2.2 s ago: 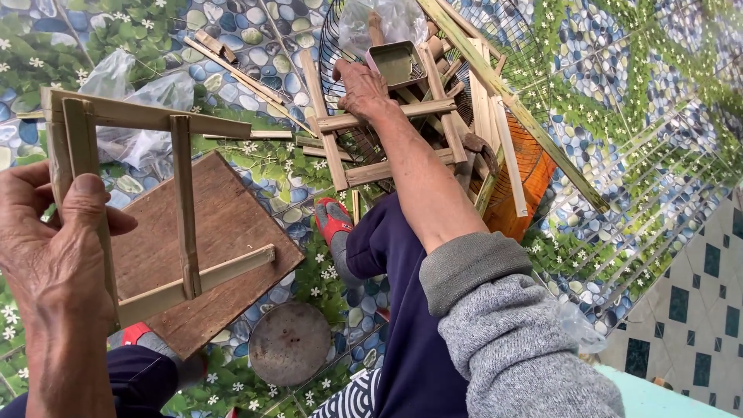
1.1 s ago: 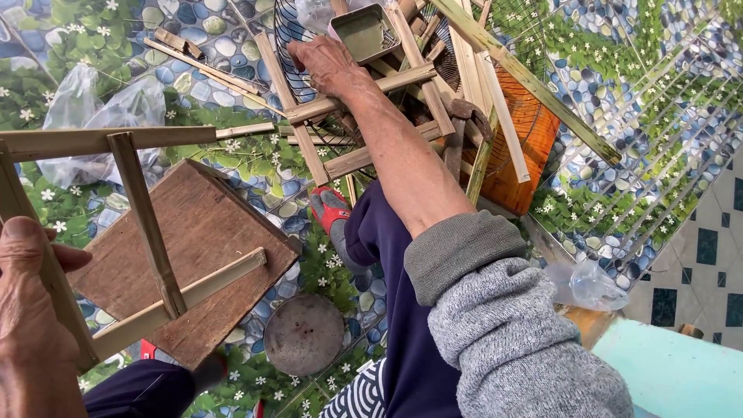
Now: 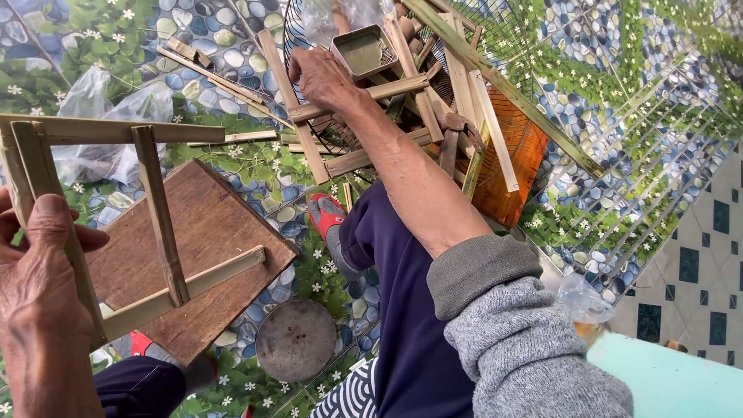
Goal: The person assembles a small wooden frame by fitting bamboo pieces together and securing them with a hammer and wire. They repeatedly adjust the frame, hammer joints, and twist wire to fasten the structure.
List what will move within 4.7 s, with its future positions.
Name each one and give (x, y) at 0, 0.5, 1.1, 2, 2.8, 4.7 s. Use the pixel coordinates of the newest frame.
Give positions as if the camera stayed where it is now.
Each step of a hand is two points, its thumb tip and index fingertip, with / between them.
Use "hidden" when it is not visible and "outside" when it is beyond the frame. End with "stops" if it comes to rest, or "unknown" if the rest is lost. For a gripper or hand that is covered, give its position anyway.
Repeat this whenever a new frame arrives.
left hand: (52, 200)/(40, 191) (54, 201)/(29, 194) (59, 198)/(31, 200) (48, 197)/(28, 201) (47, 192)/(19, 196) (36, 188)/(20, 194)
right hand: (307, 72)/(295, 78) (294, 59)/(294, 66) (303, 48)/(308, 54) (303, 91)/(286, 41) (266, 82)/(252, 67) unknown

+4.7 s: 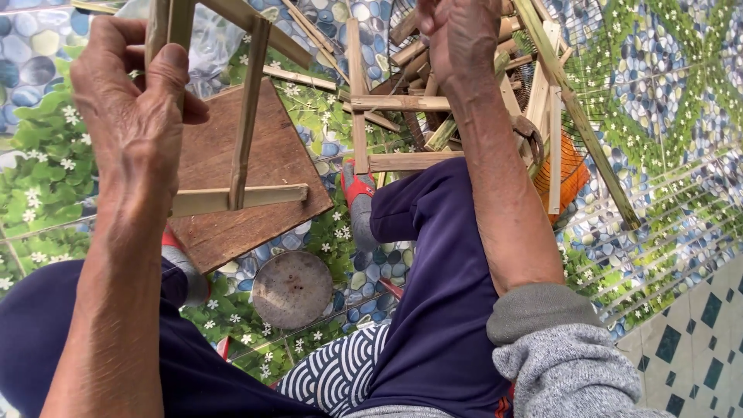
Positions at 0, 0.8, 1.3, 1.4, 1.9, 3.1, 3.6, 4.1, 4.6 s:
partly assembled bamboo frame with one open side: (244, 114) (243, 193) stops
thin metal wire: hidden (311, 81) (221, 55) (193, 42) (202, 79) (212, 68) (239, 93) (246, 81) (252, 82)
left hand: (181, 44)/(164, 44) (167, 146)/(119, 133) (222, 94)/(243, 91) (205, 92)/(225, 87) (257, 78)/(220, 43) (197, 46)/(207, 49) (233, 71)/(231, 78) (245, 74)/(246, 83) (256, 75)/(252, 83)

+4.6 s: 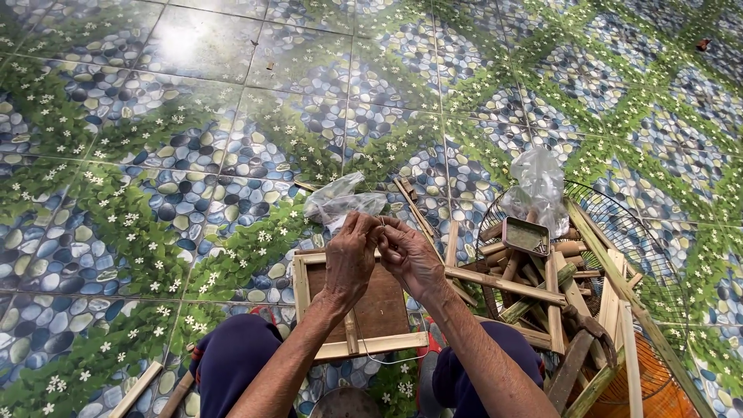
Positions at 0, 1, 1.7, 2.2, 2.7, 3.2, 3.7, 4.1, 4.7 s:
thin metal wire: (378, 230) (385, 232) (409, 209) (407, 203) (393, 215) (364, 205) (362, 202) (361, 201) (367, 208)
left hand: (384, 226)/(380, 230) (391, 222)/(384, 227) (394, 206)/(402, 209) (387, 201)/(402, 191) (361, 194)/(380, 199) (342, 191)/(356, 194) (345, 196)/(353, 200) (338, 197)/(349, 201) (355, 217)/(367, 223)
right hand: (390, 226)/(381, 219) (397, 224)/(393, 220) (434, 205)/(429, 200) (430, 202)/(428, 200) (402, 211)/(401, 207) (382, 204)/(377, 198) (384, 203)/(378, 197) (384, 200)/(375, 197) (379, 201)/(372, 199)

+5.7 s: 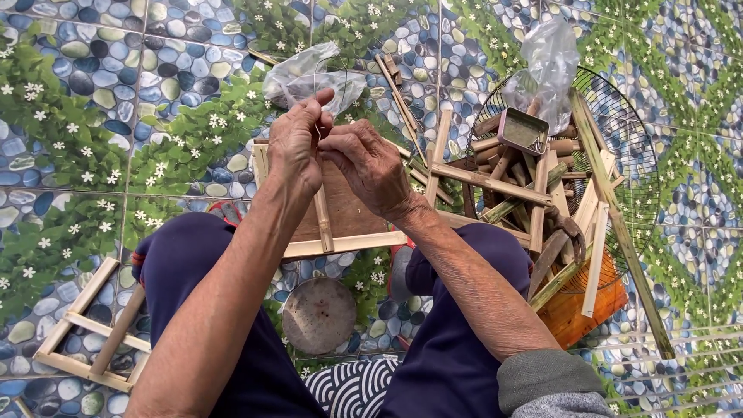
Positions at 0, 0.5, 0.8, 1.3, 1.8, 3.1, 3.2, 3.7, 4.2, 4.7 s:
thin metal wire: (317, 131) (321, 133) (319, 124) (322, 123) (333, 128) (320, 135) (319, 136) (322, 137) (321, 133) (320, 126)
left hand: (312, 100)/(323, 91) (307, 104)/(316, 88) (297, 94)/(307, 75) (293, 75)/(304, 54) (333, 82)/(341, 62) (327, 106)/(338, 101) (325, 104)/(338, 99) (327, 108)/(336, 102) (320, 101)/(330, 94) (297, 84)/(311, 75)
right hand: (324, 148)/(322, 142) (325, 139)/(327, 133) (329, 129)/(332, 128) (335, 127)/(336, 137) (341, 137)/(339, 149) (327, 137)/(322, 123) (328, 138)/(323, 126) (326, 137)/(323, 128) (324, 133)/(325, 131) (321, 129)/(326, 130)

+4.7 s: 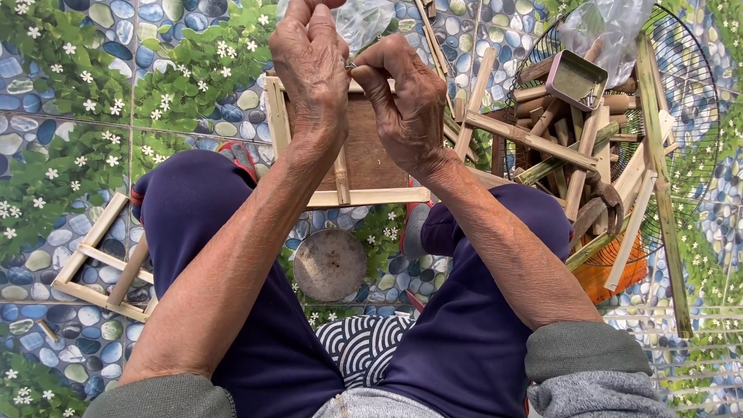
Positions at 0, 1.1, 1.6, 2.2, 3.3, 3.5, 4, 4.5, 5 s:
thin metal wire: (349, 67) (344, 66) (388, 32) (421, 79) (396, 54) (386, 39) (378, 41) (390, 51) (407, 46)
left hand: (325, 10)/(343, 0) outside (391, 34)/(394, 37) (416, 89)/(413, 78) (380, 37)/(387, 42) (370, 41)/(376, 41) (366, 42)/(374, 44) (376, 44)/(392, 70) (399, 53)/(410, 73)
right hand: (351, 70)/(357, 72) (371, 80)/(357, 78) (413, 31)/(384, 45) (476, 9)/(455, 9) (418, 30)/(415, 66) (389, 49)/(400, 23) (382, 51)/(382, 29) (395, 33)/(397, 23) (415, 9)/(413, 17)

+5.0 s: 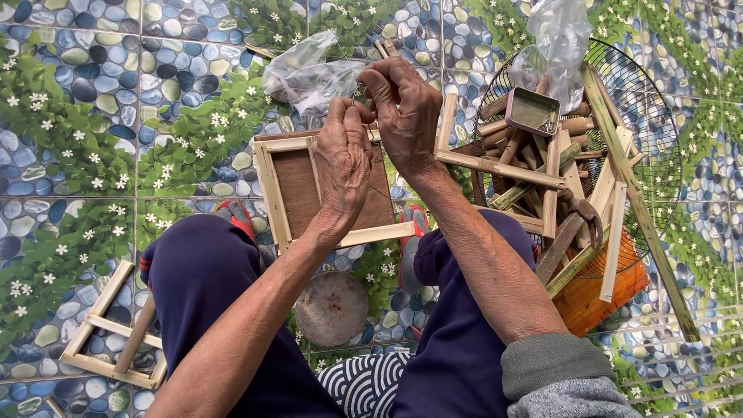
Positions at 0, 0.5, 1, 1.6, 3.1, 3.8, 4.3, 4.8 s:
thin metal wire: (362, 102) (363, 101) (357, 101) (344, 91) (331, 103) (329, 154) (289, 105) (312, 111)
left hand: (356, 108)/(369, 122) (363, 108)/(364, 117) (346, 103)/(357, 120) (331, 92)/(344, 110) (316, 97)/(326, 96) (290, 79)/(305, 84) (68, 59)/(76, 49) (199, 54)/(208, 47)
right hand: (363, 74)/(364, 79) (369, 73)/(367, 86) (371, 80)/(361, 88) (356, 103)/(351, 81) (342, 108)/(337, 73) (403, 55)/(396, 41) (498, 50)/(494, 42) (420, 72)/(401, 68)

